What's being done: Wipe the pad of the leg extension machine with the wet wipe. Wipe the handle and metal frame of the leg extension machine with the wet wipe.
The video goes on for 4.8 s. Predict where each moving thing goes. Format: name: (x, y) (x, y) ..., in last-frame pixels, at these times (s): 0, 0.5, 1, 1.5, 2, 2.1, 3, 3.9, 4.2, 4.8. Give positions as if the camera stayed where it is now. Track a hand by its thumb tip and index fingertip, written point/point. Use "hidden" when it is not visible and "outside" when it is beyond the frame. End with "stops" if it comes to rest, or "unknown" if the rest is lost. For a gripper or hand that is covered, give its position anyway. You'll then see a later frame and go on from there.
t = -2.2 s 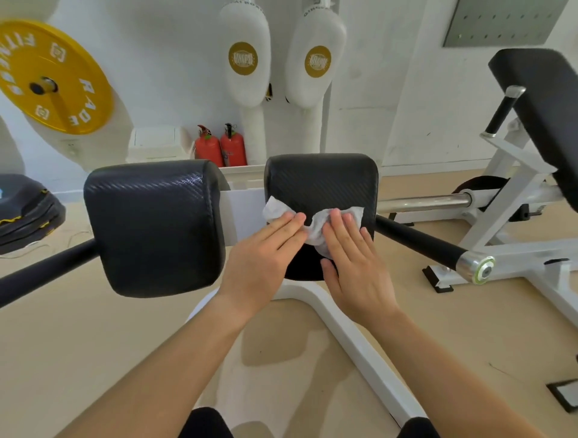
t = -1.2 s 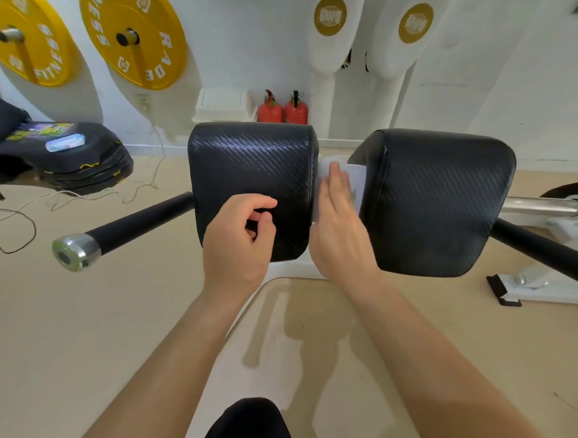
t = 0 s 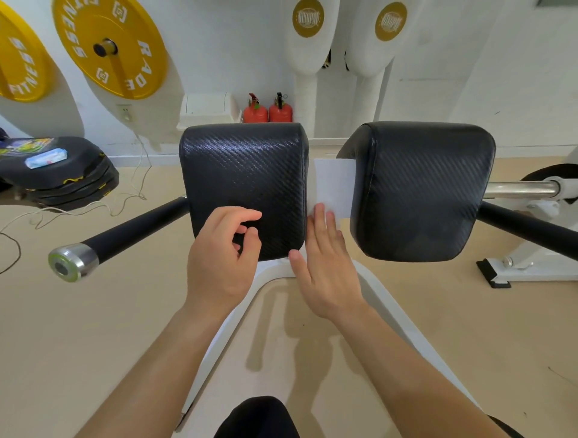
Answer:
white wet wipe: hidden (330, 174) (319, 165) (313, 106) (344, 31) (338, 43) (218, 48) (114, 231) (128, 226) (119, 228)
left hand: (250, 226)/(259, 213) (257, 226)/(266, 213) (260, 202)/(267, 189) (256, 143)/(254, 128) (349, 29)/(344, 10) (339, 43)/(328, 37) (207, 52)/(213, 37) (99, 223)/(95, 233) (124, 223)/(111, 229) (122, 220)/(104, 230)
right hand: (297, 247)/(314, 212) (303, 200)/(326, 171) (301, 197)/(317, 167) (303, 108)/(316, 116) (352, 38)/(344, 38) (341, 42)/(335, 38) (226, 41)/(232, 43) (130, 246)/(112, 251) (134, 225)/(128, 231) (128, 223)/(121, 232)

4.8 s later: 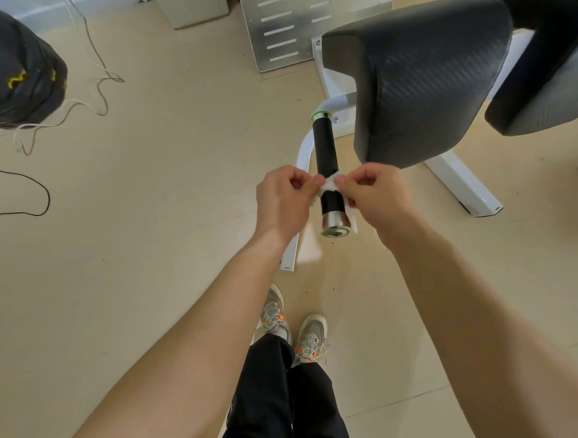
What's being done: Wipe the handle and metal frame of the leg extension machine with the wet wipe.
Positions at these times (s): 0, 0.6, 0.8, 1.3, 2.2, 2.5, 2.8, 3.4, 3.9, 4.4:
white wet wipe: (330, 184) (337, 184) (328, 182) (333, 182) (321, 167) (322, 152) (329, 156) (323, 141) (331, 155) (331, 157)
left hand: (321, 174)/(314, 189) (321, 194)/(324, 187) (320, 189)/(318, 188) (330, 183)/(327, 185) (320, 163)/(324, 166) (325, 149)/(325, 140) (328, 166)/(331, 162) (314, 147)/(320, 148) (321, 161)/(322, 157) (292, 158)/(308, 152)
right hand: (336, 178)/(341, 189) (346, 189)/(349, 189) (336, 186)/(334, 181) (355, 183)/(343, 181) (362, 182)/(348, 179) (362, 178)/(349, 175) (356, 180)/(344, 177) (355, 183)/(342, 180) (354, 169)/(336, 152) (345, 161)/(335, 151)

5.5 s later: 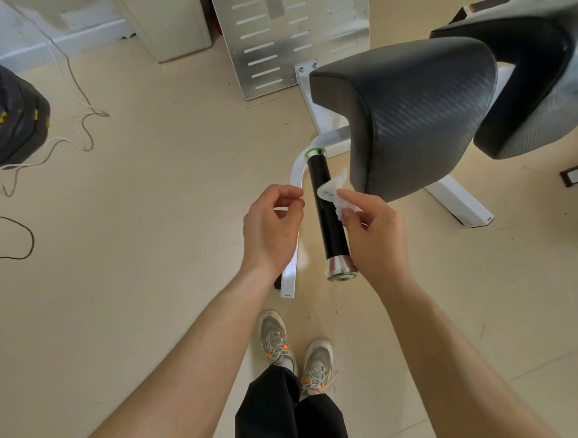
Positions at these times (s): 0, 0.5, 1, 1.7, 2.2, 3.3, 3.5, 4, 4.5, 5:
white wet wipe: (336, 194) (337, 191) (333, 154) (308, 173) (317, 243) (355, 218) (352, 241) (338, 194) (341, 200) (331, 172)
left hand: (296, 201)/(305, 192) (353, 202)/(343, 182) (330, 158)/(335, 155) (302, 175)/(309, 174) (317, 244)/(320, 240) (298, 224)/(305, 215) (273, 232)/(285, 222) (269, 210)/(282, 201) (263, 217)/(279, 210) (270, 214)/(284, 207)
right hand: (351, 209)/(340, 188) (361, 217)/(352, 186) (373, 226)/(359, 208) (360, 214)/(346, 205) (356, 222)/(342, 217) (360, 216)/(353, 203) (357, 242)/(347, 234) (341, 188)/(333, 186) (354, 219)/(335, 203) (332, 189)/(320, 183)

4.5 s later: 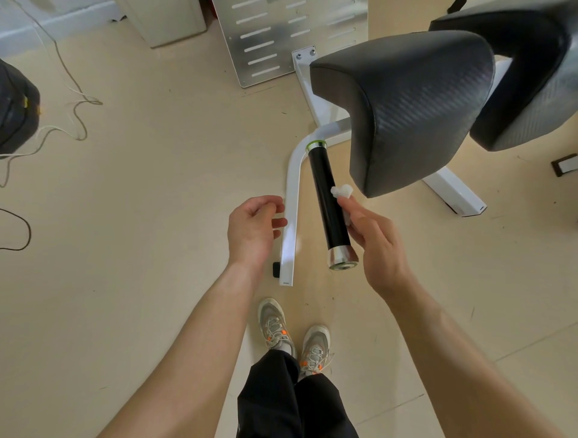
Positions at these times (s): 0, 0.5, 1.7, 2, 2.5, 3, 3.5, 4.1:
white wet wipe: (342, 192) (332, 164) outside outside outside outside outside outside
left hand: (267, 209)/(282, 202) (273, 206)/(286, 199) outside/(64, 45) outside outside outside outside outside
right hand: (355, 211)/(336, 195) (333, 181)/(321, 175) outside outside outside outside outside outside

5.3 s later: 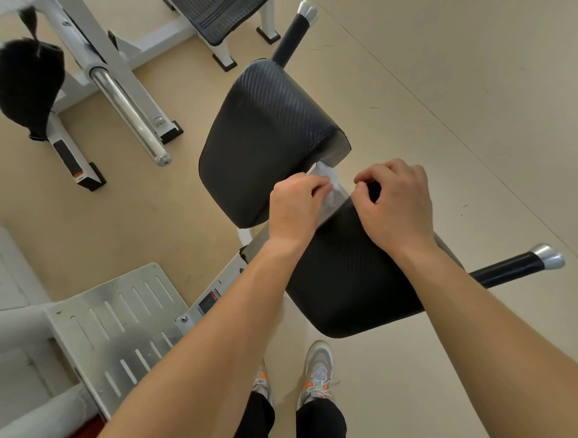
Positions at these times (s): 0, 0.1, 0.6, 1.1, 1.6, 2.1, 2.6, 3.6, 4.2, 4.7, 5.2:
white wet wipe: (329, 194) (329, 188) (316, 195) (310, 218) (293, 228) (282, 222) (299, 207) (282, 233) (273, 235) (268, 239) (250, 262)
left hand: (327, 185)/(325, 179) (335, 197)/(333, 189) (316, 197)/(313, 192) (311, 220)/(311, 216) (295, 225)/(293, 222) (281, 220)/(280, 216) (297, 204)/(295, 197) (281, 231)/(280, 227) (266, 232)/(265, 232) (268, 242)/(268, 240) (253, 263)/(252, 264)
right hand: (362, 179)/(359, 178) (362, 179)/(360, 178) (361, 182)/(359, 183) (349, 181)/(350, 181) (343, 185)/(345, 186) (320, 199)/(324, 197) (319, 197)/(326, 198) (311, 204)/(319, 203) (278, 241)/(289, 244) stops

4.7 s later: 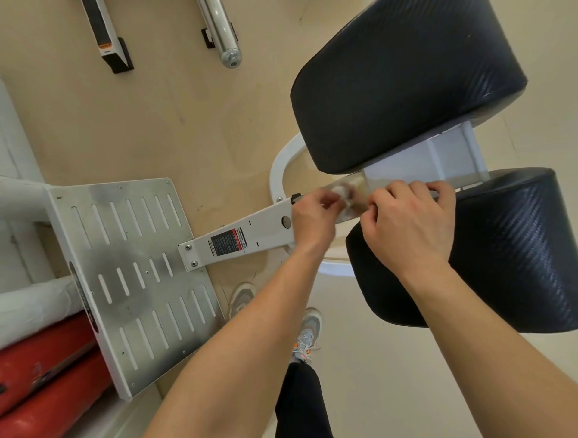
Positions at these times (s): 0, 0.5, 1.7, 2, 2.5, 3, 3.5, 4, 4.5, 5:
white wet wipe: (341, 194) (304, 213) (279, 247) (278, 283) (276, 282) (293, 239) (300, 247) (306, 244) stops
left hand: (341, 198)/(340, 196) (307, 215)/(306, 216) (272, 248)/(275, 238) (268, 286)/(268, 274) (259, 277)/(261, 274) (278, 231)/(283, 228) (300, 242)/(292, 240) (302, 238)/(299, 237) stops
right hand: (376, 203)/(383, 211) (375, 203)/(386, 212) (285, 250)/(281, 221) (291, 281)/(286, 276) (291, 276)/(288, 274) (306, 251)/(301, 239) (307, 244)/(306, 246) (315, 243)/(311, 242) (309, 244)/(307, 248) (319, 236)/(316, 240)

